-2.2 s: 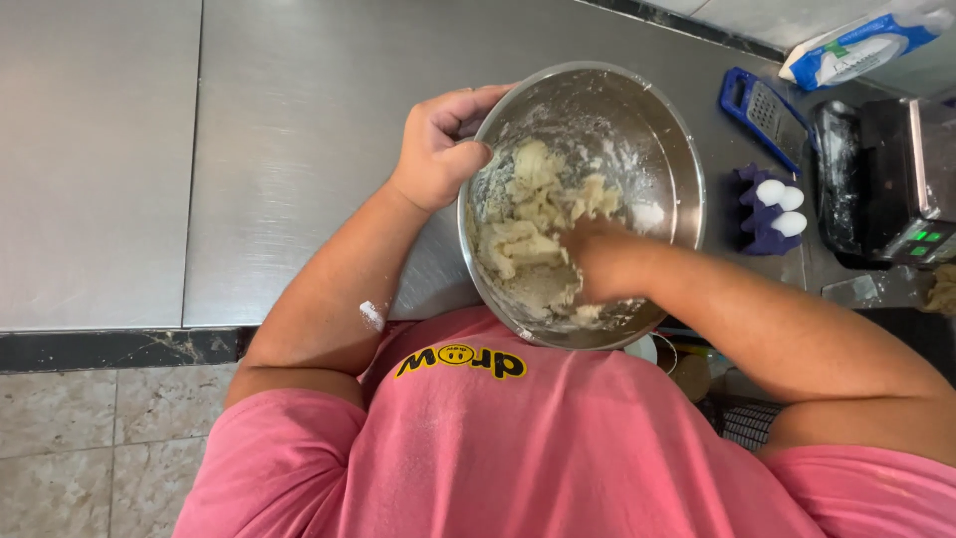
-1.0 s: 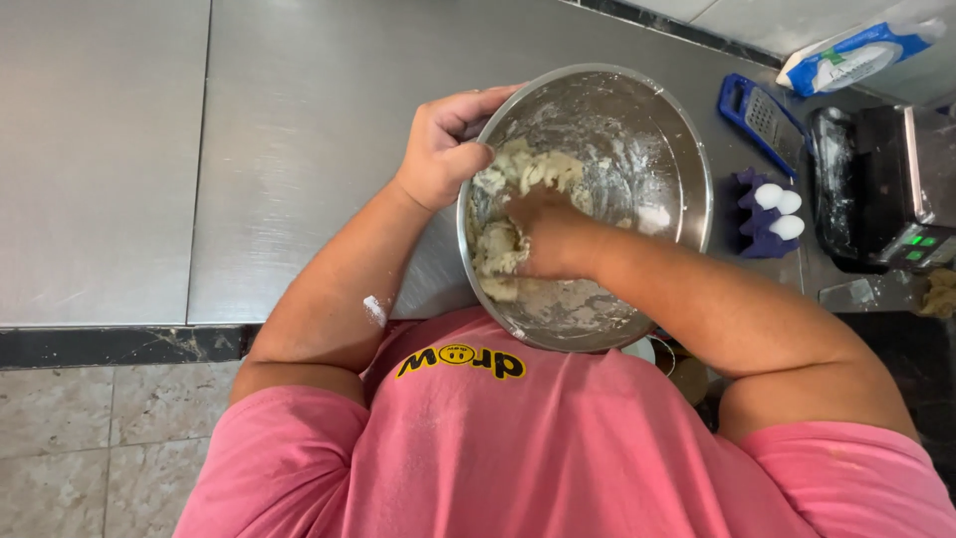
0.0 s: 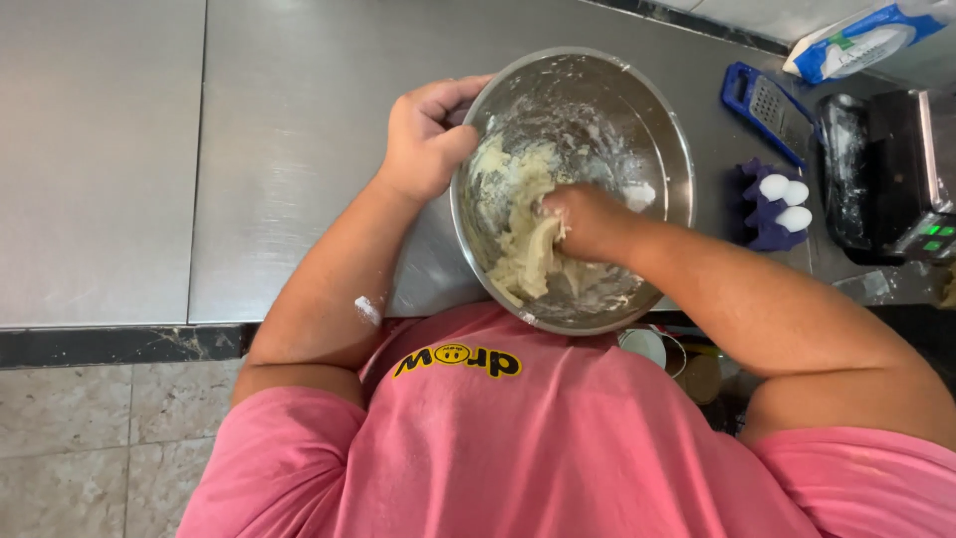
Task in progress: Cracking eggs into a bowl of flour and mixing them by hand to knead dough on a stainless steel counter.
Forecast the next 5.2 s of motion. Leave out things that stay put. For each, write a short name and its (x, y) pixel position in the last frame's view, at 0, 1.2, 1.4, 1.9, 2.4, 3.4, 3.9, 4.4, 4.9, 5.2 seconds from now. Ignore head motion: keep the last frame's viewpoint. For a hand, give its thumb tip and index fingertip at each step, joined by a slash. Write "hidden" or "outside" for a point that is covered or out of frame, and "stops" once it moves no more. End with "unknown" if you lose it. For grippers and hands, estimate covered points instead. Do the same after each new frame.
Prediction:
stainless steel mixing bowl: (572, 191) (578, 189) (572, 190) (578, 214) (578, 204) (574, 223) (571, 215) (565, 227) (567, 216) (568, 214)
pale yellow dough: (526, 232) (529, 209) (520, 215) (526, 250) (542, 239) (523, 260) (534, 255) (524, 261) (534, 223) (522, 229)
left hand: (466, 142)/(504, 88) (476, 129)/(496, 78) (475, 122)/(494, 78) (482, 145)/(500, 98) (473, 141)/(484, 129) (482, 148)/(488, 136) (474, 144)/(486, 128) (474, 148)/(487, 134) (468, 142)/(486, 100) (472, 142)/(489, 97)
right hand: (559, 243)/(541, 239) (502, 216)/(539, 157) (490, 248)/(504, 181) (526, 260)/(521, 247) (551, 283)/(558, 215) (528, 258)/(525, 251) (562, 298)/(567, 252) (535, 324)/(518, 263) (536, 262)/(538, 225) (514, 254)/(531, 207)

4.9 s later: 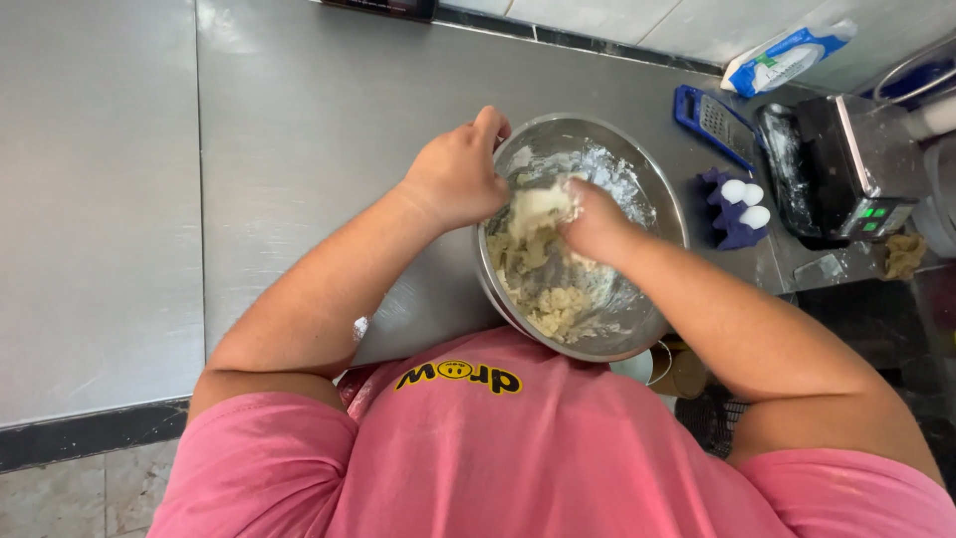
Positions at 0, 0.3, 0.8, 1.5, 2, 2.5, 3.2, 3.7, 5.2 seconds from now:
pale yellow dough: (538, 247) (529, 253) (516, 278) (558, 247) (522, 255) (531, 246) (537, 271) (530, 260) (527, 281)
left hand: (484, 179)/(497, 139) (488, 178)/(499, 136) (489, 174)/(496, 135) (493, 188)/(507, 132) (499, 166)/(511, 126) (494, 179)/(515, 136) (502, 195)/(521, 155) (497, 194)/(512, 147) (495, 199)/(497, 169)
right hand: (545, 282)/(540, 248) (526, 278)/(534, 232) (530, 317)/(513, 289) (586, 169)/(570, 188) (493, 265)/(492, 270) (567, 263)/(574, 251) (584, 326)/(575, 295) (515, 254)/(503, 258) (529, 262)/(508, 224)

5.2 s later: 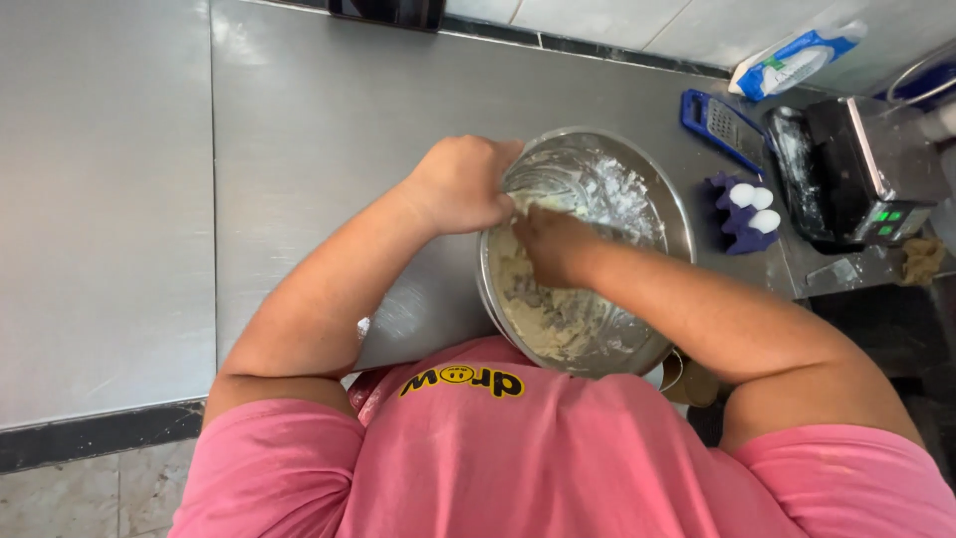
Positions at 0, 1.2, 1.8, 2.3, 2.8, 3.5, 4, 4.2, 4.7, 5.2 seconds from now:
stainless steel mixing bowl: (586, 253) (582, 244) (587, 253) (587, 257) (636, 230) (692, 257) (713, 240) stops
pale yellow dough: (535, 284) (544, 266) (540, 270) (540, 259) (593, 252) (664, 274) (674, 271) stops
white egg: (742, 194) (742, 194) (742, 194) (742, 194) (742, 194) (742, 194) (742, 194) (749, 192) (719, 178) (660, 150)
left hand: (502, 201)/(504, 171) (485, 188)/(490, 168) (497, 197)/(501, 163) (504, 194)/(510, 151) (551, 188)/(548, 147) (645, 220)/(635, 176) (780, 183)/(783, 154) (767, 204)/(768, 187) (766, 201)/(752, 180) (714, 153)/(695, 134)
right hand: (536, 265)/(516, 226) (602, 323)/(586, 316) (578, 293)/(568, 245) (564, 338)/(539, 309) (636, 274)/(611, 240) (682, 290)/(674, 249) (691, 282)/(681, 267) (679, 267)/(667, 252) (631, 259)/(621, 240) (691, 284)/(672, 257)

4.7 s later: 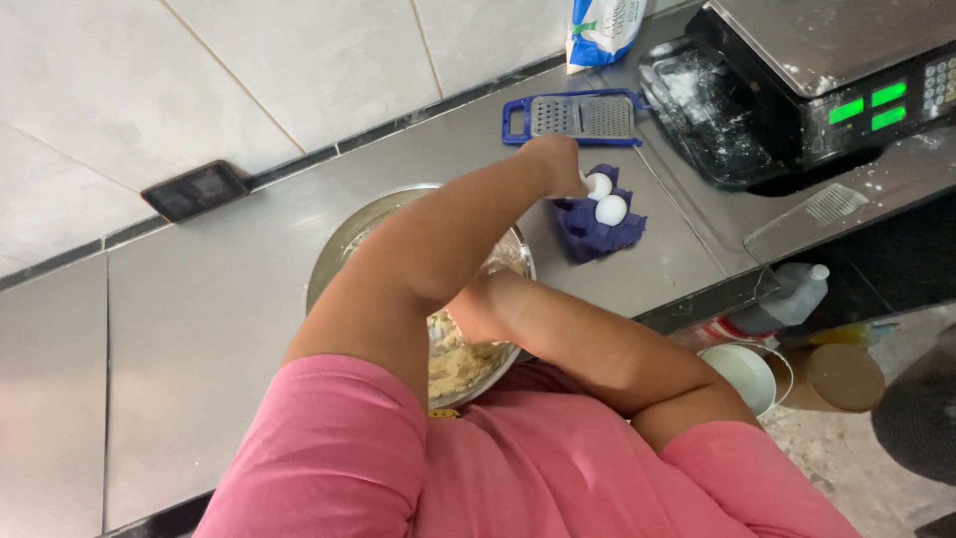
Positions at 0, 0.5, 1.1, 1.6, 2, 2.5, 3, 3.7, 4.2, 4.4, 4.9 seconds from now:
white egg: (428, 222) (217, 274) (281, 345) (316, 344) (254, 373) (273, 354) (312, 288) (354, 283) (365, 285) (367, 282) (360, 276)
left hand: (582, 191)/(571, 171) (208, 274)/(199, 261) (296, 352)/(276, 330) (324, 354)/(313, 327) (276, 393)/(247, 363) (296, 370)/(268, 331) (300, 258)/(322, 264) (366, 305)/(376, 280) (376, 300)/(386, 291) (376, 299)/(383, 291) (365, 297)/(376, 280)
right hand: (453, 312)/(444, 295) (477, 331)/(464, 304) (483, 319)/(471, 298) (476, 321)/(466, 298) (487, 312)/(468, 285) (488, 315)/(467, 288) (475, 321)/(460, 296) (473, 320)/(465, 298) (465, 317)/(471, 297) stops

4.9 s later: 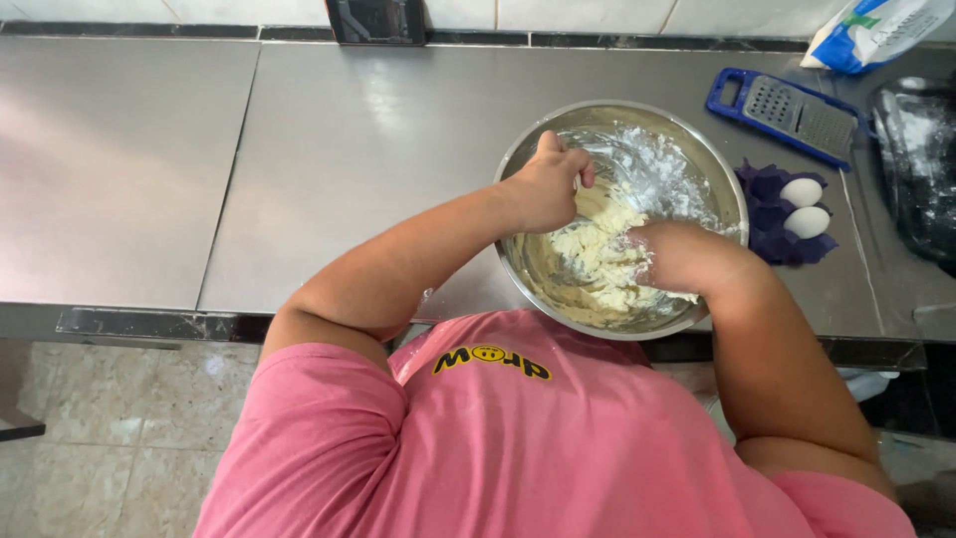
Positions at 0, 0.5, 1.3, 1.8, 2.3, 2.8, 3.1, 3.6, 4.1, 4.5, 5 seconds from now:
white egg: (577, 181) (594, 138) (663, 135) (760, 175) (769, 175) (778, 174) stops
white egg: (801, 191) (801, 191) (801, 191) (801, 191) (830, 171) (865, 146) (683, 106) (484, 211) (514, 225) (545, 147) (597, 152)
left hand: (562, 204)/(582, 192) (554, 172)/(600, 160) (686, 144)/(677, 120) (791, 198)/(782, 149) (765, 188)/(791, 190) (832, 165)/(878, 137) (677, 122)/(673, 95) (502, 226)/(505, 183) (514, 236)/(536, 230) (563, 166)/(571, 130) (590, 178)/(612, 157)
right hand: (629, 271)/(631, 253) (641, 278)/(626, 252) (622, 277)/(620, 260) (653, 257)/(644, 245) (668, 249)/(653, 236) (639, 260)/(621, 245) (632, 271)/(626, 248) (645, 262)/(633, 242) (643, 262)/(631, 231) (639, 259)/(626, 232) (634, 264)/(624, 238)

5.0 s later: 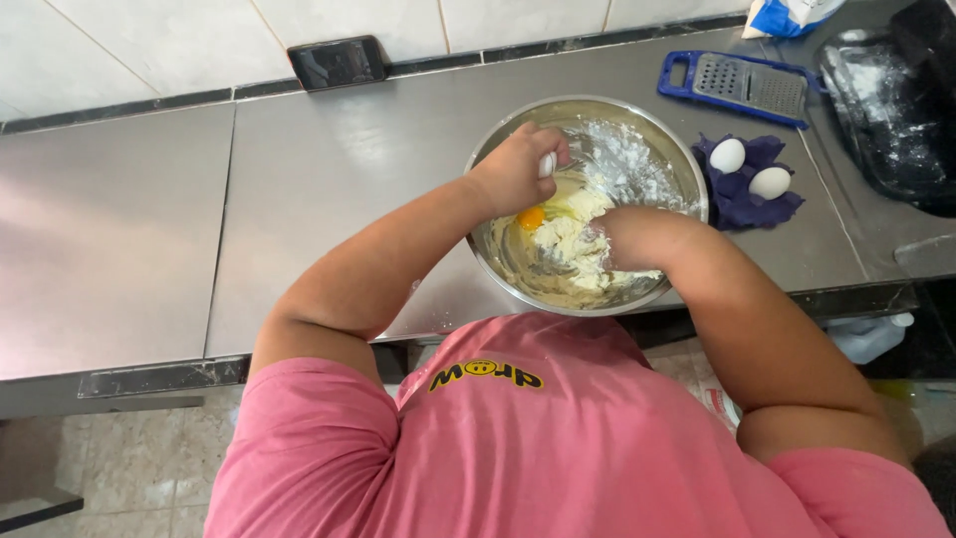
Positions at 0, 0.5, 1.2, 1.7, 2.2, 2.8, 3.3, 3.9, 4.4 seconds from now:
white egg: (547, 163) (546, 173) (557, 137) (672, 145) (769, 151) stops
white egg: (769, 182) (769, 182) (769, 182) (769, 182) (769, 182) (786, 175) (611, 152) (465, 225) (448, 217)
left hand: (547, 187)/(563, 164) (540, 198)/(559, 156) (566, 163)/(571, 141) (724, 138)/(733, 115) (746, 159)/(786, 124) (749, 171)/(785, 171) (618, 175)/(634, 129) (479, 241)/(494, 224) (466, 239)/(485, 214)
right hand: (608, 260)/(595, 237) (606, 263)/(593, 242) (604, 266)/(590, 239) (606, 249)/(601, 250) (641, 233)/(636, 229) (623, 254)/(621, 246) (612, 263)/(597, 237) (628, 251)/(609, 228) (625, 248)/(605, 222)

